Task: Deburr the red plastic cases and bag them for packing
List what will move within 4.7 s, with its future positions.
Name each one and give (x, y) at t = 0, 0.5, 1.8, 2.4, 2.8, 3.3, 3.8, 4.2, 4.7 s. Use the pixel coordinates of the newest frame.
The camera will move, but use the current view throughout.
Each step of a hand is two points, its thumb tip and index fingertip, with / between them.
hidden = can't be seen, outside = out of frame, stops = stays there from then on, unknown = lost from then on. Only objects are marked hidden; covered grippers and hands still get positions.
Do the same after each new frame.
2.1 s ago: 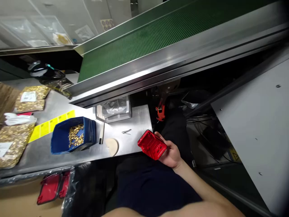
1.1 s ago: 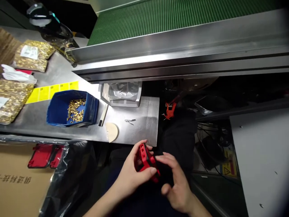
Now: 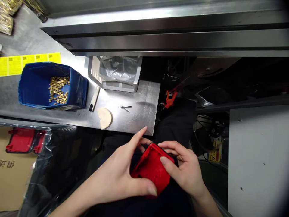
red plastic case with black trim: (153, 169) (152, 199) (151, 196) (152, 195) (152, 194) (147, 195) (142, 196) (143, 183) (144, 181)
small metal nail clipper: (126, 108) (126, 108) (126, 108) (126, 108) (126, 108) (126, 108) (130, 110) (154, 132) (147, 164)
left hand: (159, 192)/(149, 131) (158, 202)/(162, 198) (154, 190)/(162, 188) (154, 190)/(163, 185) (153, 185)/(164, 182) (129, 211)/(162, 168) outside/(155, 159) (137, 191)/(154, 156) (146, 193)/(155, 153)
right hand: (159, 161)/(157, 149) (156, 173)/(151, 173) (161, 155)/(154, 168) (167, 151)/(162, 164) (175, 148)/(169, 158) (155, 118)/(153, 121) (130, 113)/(132, 111) (155, 136)/(154, 134) (150, 170)/(148, 165)

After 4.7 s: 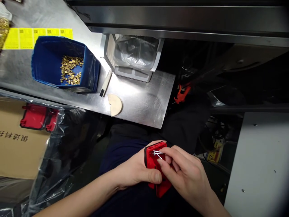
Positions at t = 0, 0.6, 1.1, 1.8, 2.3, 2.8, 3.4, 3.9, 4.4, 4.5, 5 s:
red plastic case with black trim: (158, 169) (162, 172) (161, 175) (162, 180) (162, 196) (143, 172) (111, 145) (131, 145) (144, 136) (143, 135) (145, 133)
small metal nail clipper: (159, 154) (161, 152) (157, 153) (169, 114) (147, 101) stops
left hand: (164, 181)/(167, 144) (161, 175)/(175, 157) (160, 177)/(175, 171) (158, 187)/(175, 156) (159, 210)/(164, 146) (124, 141)/(145, 140) (100, 116)/(124, 114) (116, 122)/(136, 117) (129, 121)/(140, 112) (129, 122)/(140, 111) (137, 127)/(138, 107)
right hand: (162, 160)/(159, 155) (166, 159)/(162, 154) (165, 160)/(159, 153) (168, 119)/(170, 114) (145, 105)/(148, 102) (153, 103)/(154, 100) (122, 179)/(120, 147) (139, 165)/(134, 165) (152, 142)/(150, 153) (151, 141)/(149, 152) (150, 139)/(146, 148)

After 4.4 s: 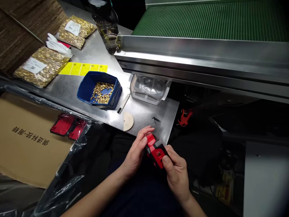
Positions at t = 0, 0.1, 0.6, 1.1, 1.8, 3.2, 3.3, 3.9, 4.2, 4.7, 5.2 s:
red plastic case with black trim: (156, 151) (156, 150) (157, 148) (155, 165) (155, 176) (150, 176) (150, 176) (150, 174) (150, 175) (152, 175) (151, 172)
left hand: (146, 136)/(153, 130) (146, 138)/(153, 129) (152, 143)/(151, 126) (157, 174)/(162, 149) (161, 197)/(164, 165) outside/(151, 161) (151, 216)/(151, 161) (153, 210)/(152, 159) (152, 211)/(152, 160) (154, 206)/(154, 158) (154, 186)/(154, 156)
right hand: (163, 157)/(160, 167) (162, 156)/(159, 166) (161, 154)/(157, 162) (168, 168)/(158, 169) (165, 180)/(165, 190) (158, 179)/(163, 181) (158, 178)/(162, 180) (160, 176)/(161, 180) (160, 176)/(163, 180) (168, 168)/(168, 165) (163, 159)/(159, 169)

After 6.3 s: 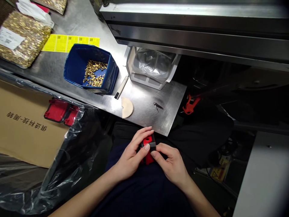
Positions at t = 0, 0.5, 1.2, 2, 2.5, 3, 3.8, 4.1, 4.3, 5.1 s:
red plastic case with black trim: (149, 149) (153, 149) (148, 148) (145, 140) (148, 141) (149, 146) (149, 143) (148, 143) (148, 144) (144, 146)
left hand: (149, 146)/(155, 133) (155, 172)/(149, 129) (148, 136)/(149, 132) (147, 148)/(146, 130) (152, 156)/(147, 126) (151, 157)/(147, 127) (154, 158)/(149, 131) (155, 157)/(147, 133) (154, 157)/(147, 133) (134, 139)/(147, 131)
right hand: (153, 152)/(151, 159) (159, 158)/(159, 169) (154, 156)/(151, 159) (148, 152)/(146, 153) (149, 155)/(150, 161) (150, 157)/(149, 164) (153, 151)/(151, 156) (155, 152)/(152, 157) (155, 152)/(153, 159) (164, 143)/(161, 136)

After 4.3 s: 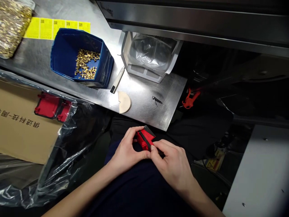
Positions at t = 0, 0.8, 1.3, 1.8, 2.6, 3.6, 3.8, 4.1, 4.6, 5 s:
red plastic case with black trim: (146, 139) (142, 142) (133, 143) (133, 142) (121, 137) (107, 169) (109, 166) (126, 161) (127, 166) (127, 164)
cream half-round felt pad: (124, 102) (124, 102) (124, 102) (124, 102) (124, 102) (157, 138) (156, 145) (147, 159) (138, 150) (139, 158)
left hand: (153, 152)/(145, 129) (131, 135)/(144, 126) (122, 124)/(147, 121) (124, 123)/(147, 120) (103, 124)/(126, 120) (101, 161)/(119, 144) (105, 144)/(115, 140) (121, 139)/(127, 133) (125, 149)/(130, 143) (124, 144)/(132, 144)
right hand: (154, 148)/(152, 154) (163, 138)/(160, 132) (140, 168)/(140, 150) (138, 160)/(132, 153) (142, 124)/(140, 122) (150, 137)/(151, 133) (151, 142)/(151, 140) (145, 163)/(146, 166) (140, 158)/(142, 161) (139, 157)/(142, 160)

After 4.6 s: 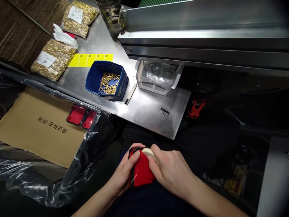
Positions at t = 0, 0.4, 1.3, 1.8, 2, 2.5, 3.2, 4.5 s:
red plastic case with black trim: (141, 168) (141, 166) (139, 164) (141, 164) (141, 162) stops
cream half-round felt pad: (149, 154) (151, 162) (150, 167) (149, 163) (147, 161) (147, 153) (152, 164) (150, 166)
left hand: (140, 151)/(143, 148) (138, 147)/(144, 149) (138, 143)/(148, 149) (141, 143)/(149, 152) (141, 143)/(150, 151) (140, 141)/(149, 150) (140, 140)/(152, 143) (143, 139)/(153, 148)
right hand: (152, 161)/(154, 164) (151, 160)/(154, 164) (149, 167)/(156, 167) (151, 165)/(155, 166) (151, 166)/(155, 167) (151, 158)/(153, 157) (156, 170)/(156, 170) (148, 167)/(154, 168)

